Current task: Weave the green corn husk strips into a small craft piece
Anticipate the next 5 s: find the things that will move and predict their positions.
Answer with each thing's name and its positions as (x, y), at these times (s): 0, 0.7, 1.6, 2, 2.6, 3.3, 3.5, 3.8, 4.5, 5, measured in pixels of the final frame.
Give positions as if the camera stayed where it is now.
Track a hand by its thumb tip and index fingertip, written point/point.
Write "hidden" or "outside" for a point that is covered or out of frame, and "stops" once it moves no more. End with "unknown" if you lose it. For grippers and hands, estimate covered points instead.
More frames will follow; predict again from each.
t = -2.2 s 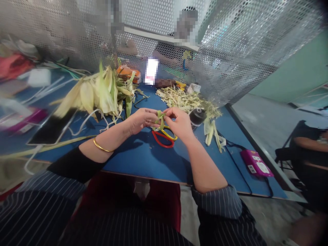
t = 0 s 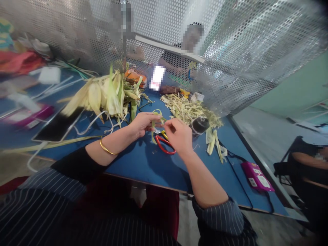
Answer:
woven green corn husk strips: (157, 121) (162, 122) (163, 121) (163, 120) (162, 121) (162, 122) (162, 122) (163, 122) (164, 124) (166, 130)
left hand: (163, 118)/(162, 117) (166, 120)/(165, 123) (168, 122)/(166, 122) (167, 121)/(165, 121) (166, 121)/(165, 121) (168, 121)/(163, 122) (166, 121)/(163, 122) (167, 123)/(164, 122) (164, 126)/(166, 124) (165, 132)/(169, 133)
right hand: (166, 125)/(164, 127) (186, 114)/(180, 114) (175, 118)/(172, 122) (176, 118)/(173, 122) (169, 121)/(167, 115) (171, 123)/(164, 120) (168, 124)/(162, 121) (170, 121)/(166, 121) (168, 123)/(168, 126) (168, 123)/(168, 125)

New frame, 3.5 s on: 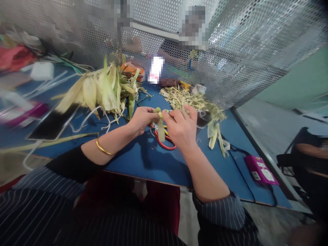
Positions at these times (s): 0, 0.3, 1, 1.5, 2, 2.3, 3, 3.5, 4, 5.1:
woven green corn husk strips: (160, 116) (161, 116) (163, 119) (164, 125) (171, 131) (170, 131) (169, 129) (162, 121) (163, 111) (158, 110)
left hand: (165, 115)/(161, 116) (166, 117)/(163, 117) (163, 120)/(165, 119) (164, 127)/(168, 128) (168, 137)/(170, 141) (168, 137)/(172, 140) (175, 135)/(171, 137) (171, 119)/(171, 122) (168, 112)/(164, 114) (164, 107)/(163, 110)
right hand: (167, 119)/(160, 115) (169, 116)/(165, 116) (167, 118)/(167, 120) (166, 118)/(167, 120) (188, 104)/(188, 111) (194, 102)/(191, 109) (195, 101)/(191, 105) (170, 115)/(169, 118) (179, 108)/(175, 111) (156, 125)/(159, 132)

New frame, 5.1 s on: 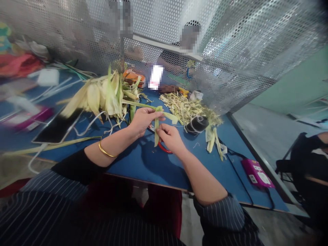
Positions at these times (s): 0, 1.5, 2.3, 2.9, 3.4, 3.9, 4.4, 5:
woven green corn husk strips: (158, 115) (165, 120) (166, 129) (169, 132) (169, 134) (161, 118) (162, 115) (162, 114)
left hand: (165, 113)/(163, 115) (169, 118)/(167, 122) (170, 136)/(168, 135) (173, 131)/(174, 133) (173, 135)/(172, 138) (164, 115)/(165, 116) (165, 113)/(168, 113) (165, 113)/(165, 113)
right hand: (157, 129)/(160, 136) (174, 114)/(170, 120) (174, 115)/(176, 119) (168, 121)/(169, 124) (169, 119)/(168, 122) (166, 123)/(167, 128) (159, 125)/(160, 126) (163, 126)/(164, 130)

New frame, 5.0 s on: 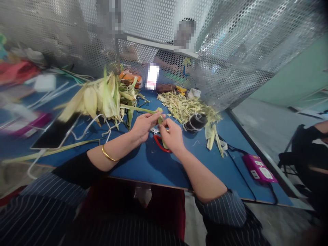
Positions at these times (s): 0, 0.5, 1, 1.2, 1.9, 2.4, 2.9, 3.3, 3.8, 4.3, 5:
woven green corn husk strips: (158, 114) (157, 114) (159, 113) (159, 114) (163, 119) (165, 126) (167, 131) (163, 122) (162, 118) (167, 127) (163, 122)
left hand: (162, 112)/(162, 113) (163, 116)/(164, 114) (163, 113)/(164, 111) (163, 114)/(163, 112) (168, 116)/(167, 122) (169, 128)/(169, 128) (172, 134)/(170, 138) (168, 119)/(164, 125) (165, 117)/(163, 121) (172, 131)/(168, 138) (166, 118)/(162, 124)
right hand: (161, 125)/(162, 130) (160, 126)/(162, 131) (163, 120)/(167, 118) (163, 120)/(164, 124) (170, 115)/(167, 118) (173, 113)/(175, 120) (166, 120)/(169, 123) (175, 113)/(173, 118) (169, 120)/(170, 124) (166, 121)/(167, 124) (168, 120)/(167, 122)

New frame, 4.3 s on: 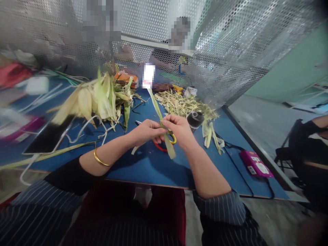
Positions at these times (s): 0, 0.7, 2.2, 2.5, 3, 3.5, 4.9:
woven green corn husk strips: (163, 127) (159, 122) (155, 115) (155, 114) (155, 114) (156, 116) (161, 131)
left hand: (169, 131)/(165, 138) (162, 118)/(159, 124) (159, 116)/(160, 117) (158, 116)/(158, 116) (157, 111)/(157, 113) (158, 113)/(158, 112) (164, 131)/(162, 134)
right hand: (162, 121)/(163, 123) (165, 120)/(164, 121) (155, 126)/(156, 132) (154, 126)/(154, 132) (159, 120)/(160, 124) (163, 119)/(161, 127) (164, 117)/(162, 120)

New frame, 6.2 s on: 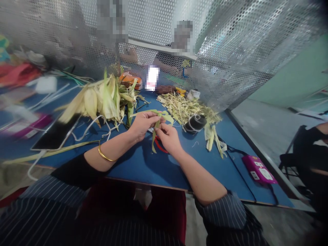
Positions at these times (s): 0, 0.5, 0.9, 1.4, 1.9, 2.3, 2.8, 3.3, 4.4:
left hand: (163, 118)/(162, 117) (160, 117)/(161, 114) (161, 117)/(162, 114) (157, 112)/(157, 110) (158, 112)/(157, 110) (159, 113)/(159, 114) (159, 114)/(159, 118) (159, 110)/(162, 114) (160, 115)/(161, 112)
right hand: (156, 129)/(158, 135) (157, 131)/(159, 136) (156, 130)/(159, 135) (167, 120)/(169, 125) (163, 121)/(163, 127) (167, 119)/(166, 119) (175, 115)/(173, 118) (162, 123)/(164, 127) (166, 120)/(167, 116)

